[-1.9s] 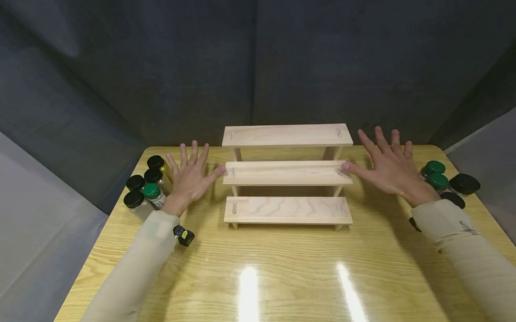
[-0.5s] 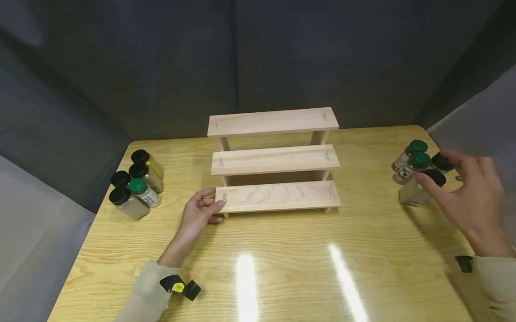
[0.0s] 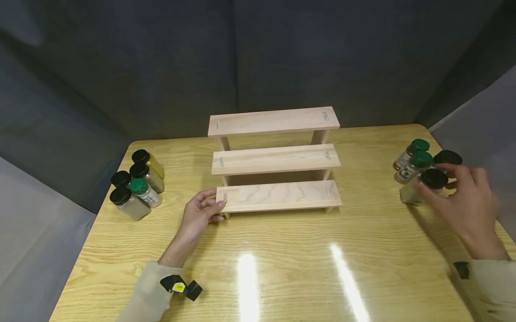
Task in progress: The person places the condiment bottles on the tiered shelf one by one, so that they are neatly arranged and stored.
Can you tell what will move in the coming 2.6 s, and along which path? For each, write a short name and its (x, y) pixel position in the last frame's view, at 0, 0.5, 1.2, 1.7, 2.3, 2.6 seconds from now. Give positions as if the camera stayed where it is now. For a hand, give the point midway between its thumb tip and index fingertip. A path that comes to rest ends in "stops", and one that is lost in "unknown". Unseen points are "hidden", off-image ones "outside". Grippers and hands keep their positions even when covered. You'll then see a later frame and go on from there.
square spice jar with black lid: (422, 187) (421, 187) (423, 186) (407, 168) (345, 135) (316, 122)
right hand: (433, 176) (430, 178) (435, 173) (419, 153) (356, 123) (326, 110)

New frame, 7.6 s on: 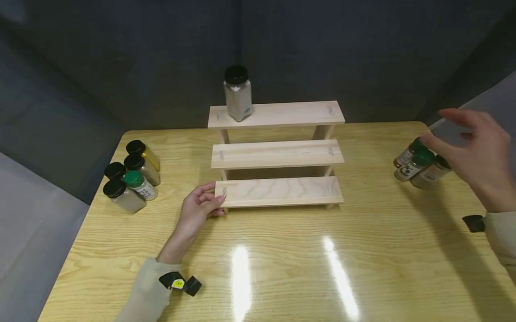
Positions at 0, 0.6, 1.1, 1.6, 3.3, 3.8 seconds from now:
tall round spice bottle with black lid: (431, 173) (431, 173) (431, 173) (436, 169) hidden (390, 102)

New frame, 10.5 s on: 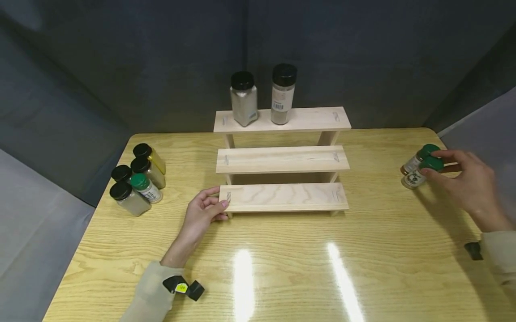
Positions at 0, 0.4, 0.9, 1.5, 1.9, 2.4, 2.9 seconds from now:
green-capped bottle of pale spice with picture label: (421, 174) (421, 174) (423, 166) (420, 141) (407, 125) (383, 110) (360, 100)
right hand: (432, 162) (433, 162) (438, 152) (434, 123) (423, 107) (398, 91) (374, 83)

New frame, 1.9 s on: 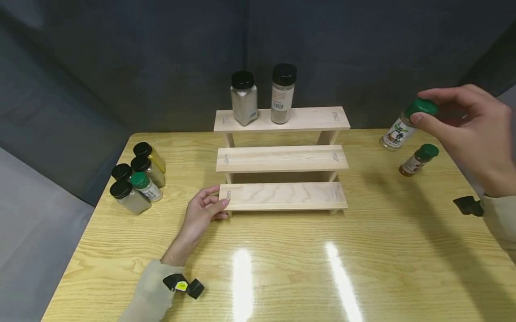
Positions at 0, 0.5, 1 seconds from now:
green-capped bottle of pale spice with picture label: (406, 125) (381, 110) (359, 100)
right hand: (421, 107) (397, 92) (373, 83)

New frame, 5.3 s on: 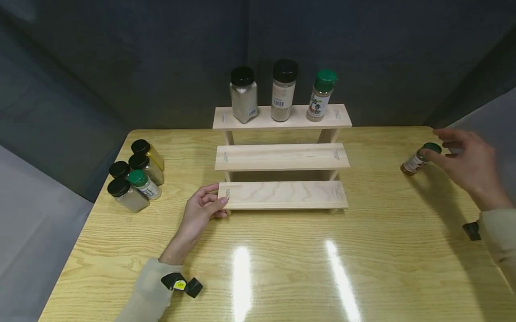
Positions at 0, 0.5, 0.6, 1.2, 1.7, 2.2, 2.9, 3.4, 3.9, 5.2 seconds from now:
small green-capped bottle of reddish spice: (418, 159) (420, 159) (419, 159) (419, 159) (420, 154) (402, 144) (356, 136) (330, 138) (322, 140) (322, 140)
right hand: (432, 141) (431, 148) (431, 148) (432, 148) (431, 141) (416, 129) (368, 120) (339, 123) (330, 127) (358, 131)

